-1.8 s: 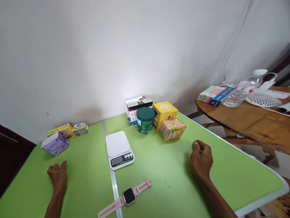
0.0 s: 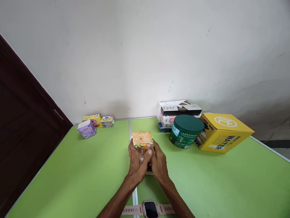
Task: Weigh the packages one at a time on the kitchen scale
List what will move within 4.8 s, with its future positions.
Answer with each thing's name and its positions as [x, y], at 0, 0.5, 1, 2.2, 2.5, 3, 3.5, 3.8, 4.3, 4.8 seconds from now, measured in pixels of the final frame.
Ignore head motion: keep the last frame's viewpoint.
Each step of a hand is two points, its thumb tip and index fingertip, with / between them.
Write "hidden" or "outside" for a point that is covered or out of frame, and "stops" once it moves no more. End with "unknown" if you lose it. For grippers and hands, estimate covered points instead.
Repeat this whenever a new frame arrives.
orange tissue pack: [142, 142] [142, 143] [142, 143] [99, 131] [100, 127] stops
dark green jar: [186, 131] [186, 131] [186, 131] [186, 131] [186, 131] [186, 131] [186, 131] [186, 131] [179, 130] [148, 131]
right hand: [149, 144]/[146, 135] [171, 149]/[167, 144] [170, 149]/[167, 144] [101, 134]/[102, 130] [100, 127]/[101, 123] [112, 145]/[115, 131] [196, 143]/[196, 137] [199, 137]/[195, 129] [196, 140]/[187, 132] [169, 142]/[159, 130]

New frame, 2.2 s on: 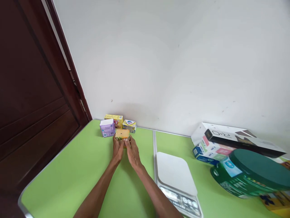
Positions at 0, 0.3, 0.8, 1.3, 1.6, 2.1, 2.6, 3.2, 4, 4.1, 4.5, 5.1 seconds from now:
orange tissue pack: [122, 134] [123, 129] stops
dark green jar: [248, 174] [248, 174] [248, 174] [248, 174] [248, 174] [237, 168] [194, 157] [178, 157] [172, 156] [172, 156] [177, 157] [136, 148]
left hand: [124, 137]/[118, 131] [124, 132]/[118, 128] [125, 132]/[116, 127] [151, 140]/[134, 128] [264, 191]/[218, 149] [269, 196]/[228, 160] [209, 175]/[186, 146] [190, 174]/[169, 147] [145, 152]/[142, 148] [144, 152]/[143, 148] [190, 187]/[161, 146] [147, 161]/[130, 145]
right hand: [126, 138]/[125, 133] [124, 130]/[125, 126] [142, 158]/[145, 141] [280, 204]/[267, 189] [286, 196]/[266, 176] [280, 199]/[251, 175] [240, 189]/[213, 162] [215, 179]/[193, 160] [225, 181]/[204, 169] [225, 181]/[205, 169] [212, 183]/[203, 164] [153, 172]/[154, 152]

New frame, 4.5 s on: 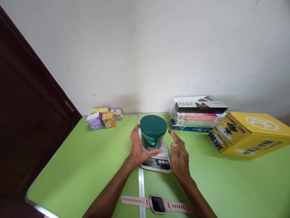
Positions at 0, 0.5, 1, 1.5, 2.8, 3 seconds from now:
dark green jar: [153, 132] [119, 133] [89, 134] [89, 131] stops
yellow WATER box: [249, 135] [249, 135] [249, 135] [249, 135] [234, 141] [235, 150]
left hand: [160, 151]/[138, 126] [127, 140]/[112, 131] [96, 135]/[84, 133] unknown
right hand: [173, 144]/[169, 131] [128, 147]/[130, 132] [126, 156]/[127, 145] [117, 157]/[118, 141] outside/[243, 149] outside/[237, 161]

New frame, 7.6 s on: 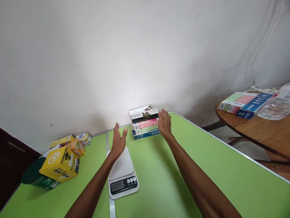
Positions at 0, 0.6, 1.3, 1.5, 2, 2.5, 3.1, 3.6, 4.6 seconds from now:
black and silver R&O box: [145, 115] [135, 126] [116, 165] [116, 164] [116, 164] [108, 170] [51, 198] [46, 199] [46, 199]
left hand: [125, 128]/[117, 124] [123, 134]/[118, 127] [97, 177]/[100, 165] [86, 175]/[91, 162] [86, 176]/[90, 163] [91, 189]/[88, 173] [45, 204]/[37, 199] [39, 204]/[16, 208] [140, 122]/[133, 121]
right hand: [161, 111]/[159, 109] [151, 125]/[149, 116] [132, 162]/[129, 153] [139, 157]/[136, 152] [139, 157]/[136, 153] [123, 176]/[123, 160] [52, 203]/[68, 185] [49, 211]/[64, 186] [165, 116]/[158, 116]

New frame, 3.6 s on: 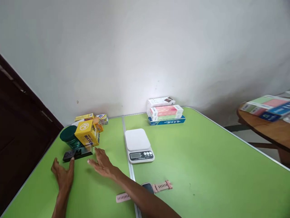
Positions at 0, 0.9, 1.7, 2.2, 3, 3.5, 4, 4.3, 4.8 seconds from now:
pink toothpaste box: [166, 110] [167, 109] [136, 138] [136, 139] [139, 140] [95, 148] [74, 152] stops
left hand: [74, 157]/[56, 157] [163, 108]/[153, 107] [124, 144]/[121, 137] [109, 143]/[113, 138] [127, 146]/[119, 138] [78, 158]/[76, 150] [59, 158]/[58, 154] [59, 158]/[51, 157] [135, 132]/[127, 123]
right hand: [86, 161]/[92, 148] [190, 105]/[179, 105] [154, 141]/[150, 133] [164, 138]/[158, 136] [153, 143]/[153, 137] [107, 151]/[112, 140] [83, 155]/[88, 145] [83, 159]/[88, 145] [184, 120]/[184, 116]

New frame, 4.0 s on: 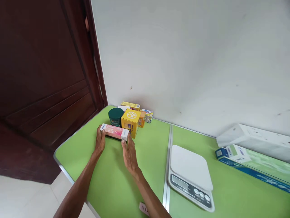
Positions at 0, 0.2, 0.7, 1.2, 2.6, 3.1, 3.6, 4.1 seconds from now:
light green toothpaste box: [262, 163] [262, 163] [262, 163] [272, 164] [191, 160] [191, 160] [188, 159] [117, 128]
left hand: [103, 129]/[102, 124] [104, 130]/[97, 124] [209, 162]/[190, 138] unknown
right hand: [123, 140]/[127, 132] [123, 144]/[128, 133] outside outside [266, 199]/[239, 183] [257, 196]/[236, 179] [224, 184]/[215, 169] [130, 137]/[133, 127]

